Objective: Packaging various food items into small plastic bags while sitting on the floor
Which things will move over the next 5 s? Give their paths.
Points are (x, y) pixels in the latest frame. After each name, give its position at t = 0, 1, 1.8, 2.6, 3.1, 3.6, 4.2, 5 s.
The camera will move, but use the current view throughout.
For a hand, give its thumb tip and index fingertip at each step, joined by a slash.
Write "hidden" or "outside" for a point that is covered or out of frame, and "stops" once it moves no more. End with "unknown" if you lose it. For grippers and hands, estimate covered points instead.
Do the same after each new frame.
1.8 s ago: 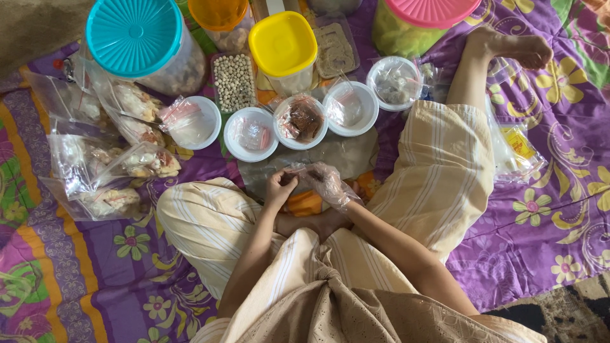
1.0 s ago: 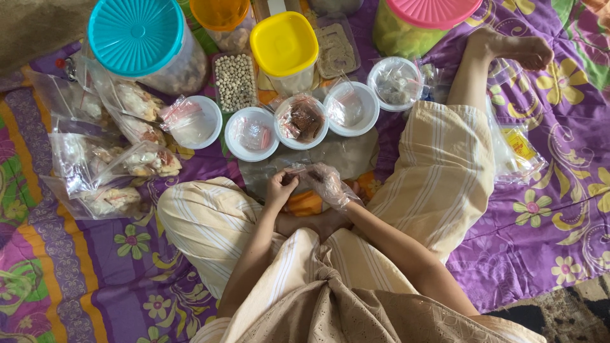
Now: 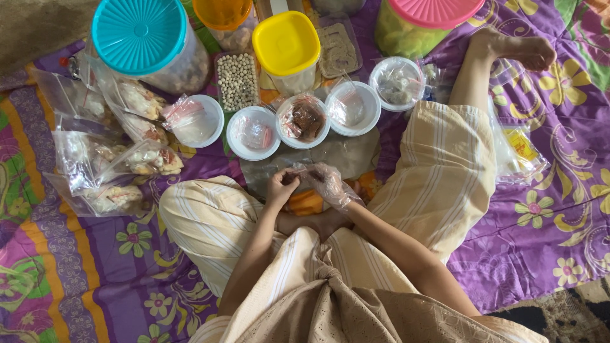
small clear plastic sachet: (298, 169) (303, 163) (372, 111) (372, 109) (370, 111) (360, 108) (346, 102) (358, 103)
left hand: (300, 176)/(300, 174) (302, 172)/(302, 168) (365, 110)/(365, 107) (369, 102)/(368, 101) (368, 116)/(368, 105) (366, 112)/(365, 101) (344, 111)/(339, 97) (361, 96)/(358, 95)
right hand: (304, 175)/(303, 171) (308, 170)/(307, 165) (384, 107)/(382, 102) (377, 104)/(377, 104) (377, 110)/(376, 110) (378, 110)/(378, 106) (395, 105)/(393, 95) (393, 108)/(391, 100)

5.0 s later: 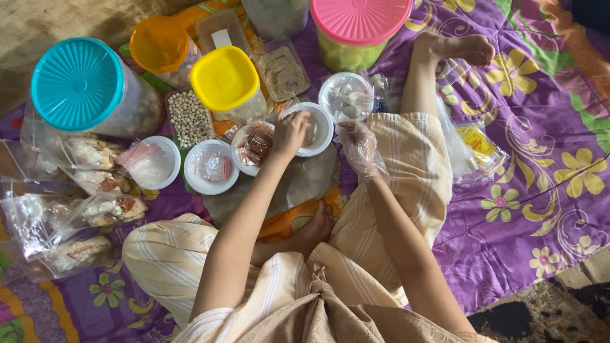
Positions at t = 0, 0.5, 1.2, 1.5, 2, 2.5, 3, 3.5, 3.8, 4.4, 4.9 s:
left hand: (311, 120)/(308, 119) (312, 121)/(310, 118) (309, 129)/(309, 117) (312, 130)/(310, 118) (308, 128)/(308, 118) (314, 126)/(310, 120) (313, 128)/(313, 118) (314, 130)/(312, 116) (314, 124)/(309, 116) (295, 138)/(293, 129) (230, 177)/(226, 169)

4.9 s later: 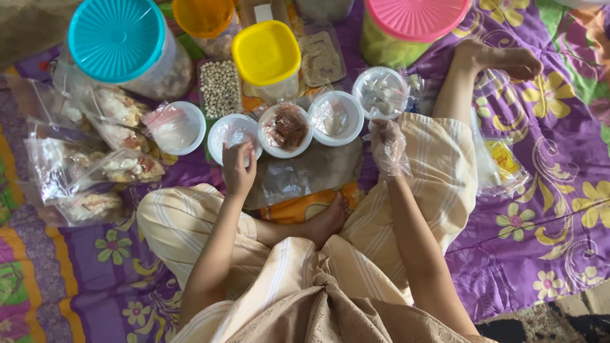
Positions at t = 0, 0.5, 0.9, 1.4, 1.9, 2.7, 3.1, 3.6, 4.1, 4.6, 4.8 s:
left hand: (255, 151)/(253, 142) (231, 162)/(226, 154) (231, 161)/(224, 152) (243, 151)/(234, 133) (253, 150)/(245, 135) (247, 146)/(247, 140) (248, 146)/(247, 140) (239, 149)/(245, 133) (239, 149)/(244, 129) stops
right hand: (374, 125)/(372, 118) (376, 126)/(380, 116) (376, 126)/(380, 115) (382, 123)/(384, 114) (384, 122)/(387, 114) (386, 124)/(386, 116) (387, 124)/(386, 116) (386, 126)/(383, 117) stops

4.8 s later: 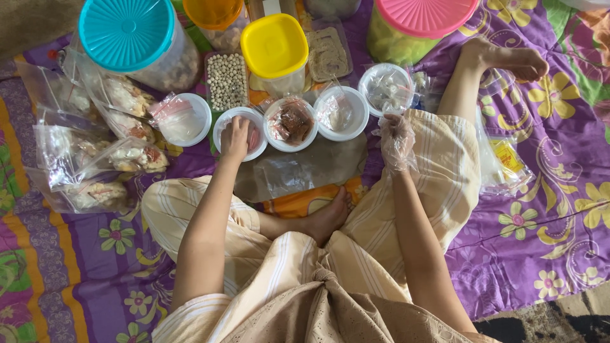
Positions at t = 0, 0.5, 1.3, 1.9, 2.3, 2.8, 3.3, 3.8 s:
small empty clear zip bag: hidden (239, 127) (235, 122) (233, 120) (230, 116) (242, 126) (302, 154) (307, 162)
left hand: (242, 141)/(247, 123) (242, 137)/(244, 129) (238, 126)/(237, 126) (234, 123)/(234, 122) (231, 120)/(230, 117) (243, 125)/(243, 124) (295, 148)/(297, 147) (302, 160)/(305, 158)
right hand: (386, 123)/(383, 115) (386, 123)/(383, 115) (385, 121)/(380, 117) (385, 123)/(380, 117) (386, 122)/(382, 117) (375, 125)/(373, 119) (312, 168)/(317, 140) (301, 178)/(298, 152)

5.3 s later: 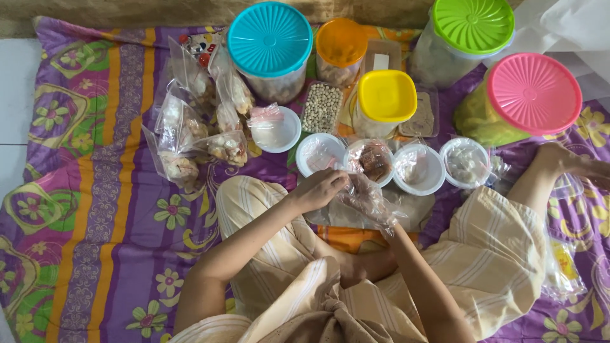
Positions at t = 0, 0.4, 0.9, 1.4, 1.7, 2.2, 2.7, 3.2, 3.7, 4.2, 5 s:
small empty clear zip bag: (350, 185) (348, 184) (347, 171) (343, 161) (344, 161) (339, 159) (328, 169) (321, 172) (305, 153) stops
left hand: (340, 187)/(343, 186) (338, 188)/(343, 185) (337, 179)/(340, 177) (351, 182)/(340, 145) (354, 178)/(345, 138) (351, 171)/(344, 144) (339, 182)/(334, 159) (334, 183)/(331, 159) (312, 156)/(301, 140) stops
right hand: (341, 196)/(343, 177) (334, 181)/(342, 174) (338, 184)/(342, 170) (344, 166)/(347, 154) (346, 167)/(349, 154) (350, 178)/(365, 142) (329, 185)/(329, 172) (321, 172)/(318, 168) (334, 137)/(339, 134) (337, 130)/(341, 125) (344, 123)/(342, 129)

